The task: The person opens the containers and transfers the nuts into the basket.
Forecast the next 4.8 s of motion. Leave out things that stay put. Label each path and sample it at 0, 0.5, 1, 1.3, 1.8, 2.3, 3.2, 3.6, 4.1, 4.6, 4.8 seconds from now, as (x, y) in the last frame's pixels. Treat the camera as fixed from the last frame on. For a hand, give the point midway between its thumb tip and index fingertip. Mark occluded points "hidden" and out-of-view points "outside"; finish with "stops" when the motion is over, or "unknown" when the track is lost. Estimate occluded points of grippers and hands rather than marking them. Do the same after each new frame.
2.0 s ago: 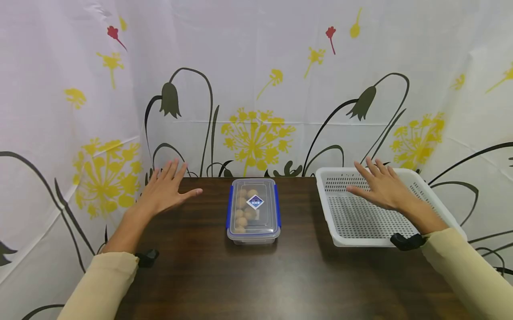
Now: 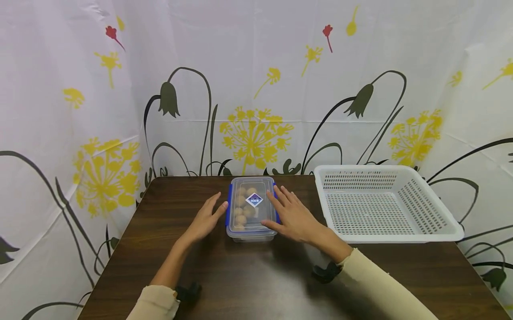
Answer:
right hand: (255, 206) (244, 206) stops

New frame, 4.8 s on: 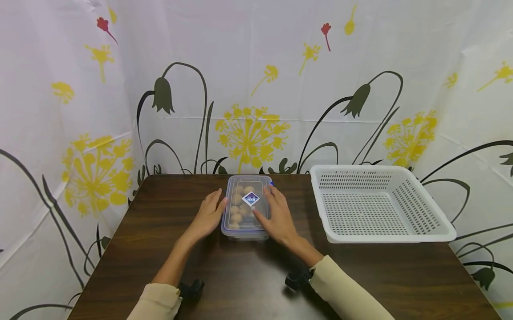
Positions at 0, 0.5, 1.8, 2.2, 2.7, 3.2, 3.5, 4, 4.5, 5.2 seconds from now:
left hand: (215, 193) (240, 197) (248, 205) stops
right hand: (250, 198) (264, 196) (264, 199) (264, 199) (266, 200) (268, 202) (269, 202) (263, 194) (258, 190) (254, 191)

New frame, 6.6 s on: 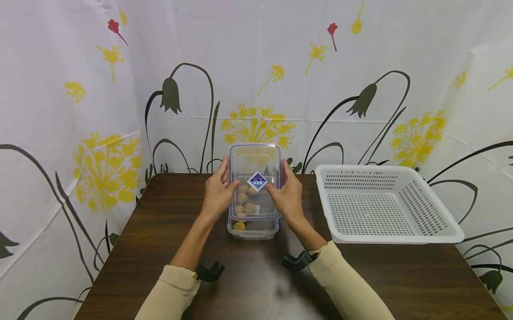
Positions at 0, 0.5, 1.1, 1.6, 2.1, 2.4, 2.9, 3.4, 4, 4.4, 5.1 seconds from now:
clear plastic lid with blue rim: (256, 181) (257, 178) (258, 172) (258, 174) (261, 177) (261, 177) (258, 176) (252, 178) (233, 184) (215, 190) (192, 199)
left hand: (223, 169) (225, 166) (222, 160) (220, 162) (227, 166) (228, 165) (228, 168) (222, 175) (206, 183) (190, 193) (168, 207)
right hand: (265, 171) (266, 163) (271, 161) (273, 160) (275, 162) (275, 166) (271, 172) (261, 173) (240, 180) (219, 192) (196, 208)

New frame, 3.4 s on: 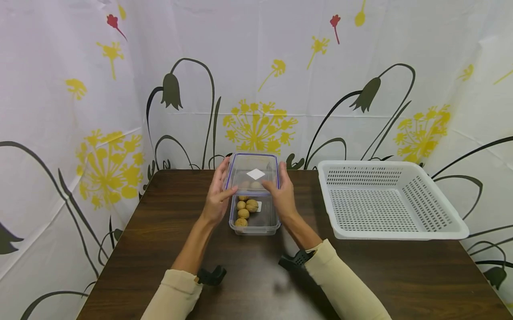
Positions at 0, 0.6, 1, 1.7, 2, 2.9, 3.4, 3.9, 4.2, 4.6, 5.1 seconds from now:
clear plastic lid with blue rim: (253, 174) (234, 181) (216, 186) (193, 196) (187, 203) (184, 214) stops
left hand: (223, 171) (207, 180) (192, 190) (170, 204) (163, 211) (161, 220) (162, 223) (163, 218) (172, 213) (184, 208) (206, 202)
right hand: (263, 170) (241, 176) (221, 188) (198, 204) (190, 212) (185, 221) (185, 224) (180, 218) (188, 209) (210, 195) (238, 192)

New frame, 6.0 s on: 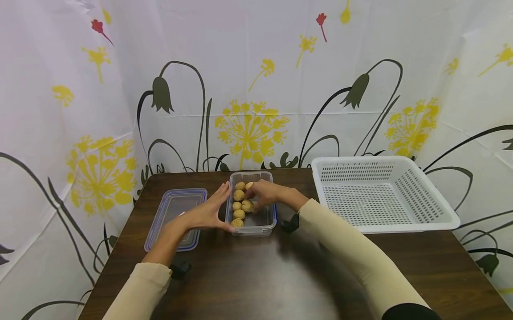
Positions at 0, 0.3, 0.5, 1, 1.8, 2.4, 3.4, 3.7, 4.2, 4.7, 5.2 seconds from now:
walnut: (247, 205) (247, 205) (247, 205) (247, 205) (250, 200) (265, 187) (321, 166) (330, 172) (333, 184) (333, 186) (330, 188)
right hand: (239, 204) (239, 205) (238, 205) (238, 206) (240, 200) (256, 188) (311, 169) (319, 174) (323, 186) stops

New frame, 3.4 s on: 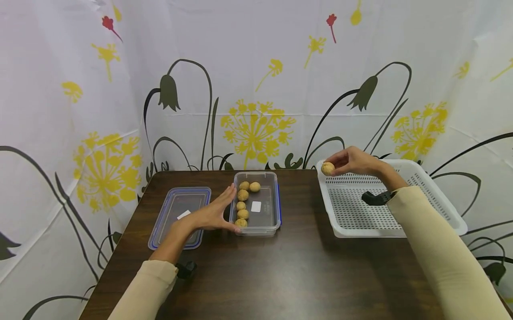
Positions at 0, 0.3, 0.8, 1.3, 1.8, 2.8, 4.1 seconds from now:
walnut: (328, 168) (336, 174) (339, 186) (338, 189) stops
right hand: (316, 170) (324, 176) (328, 188) (327, 190) (330, 188) (318, 171) (255, 198)

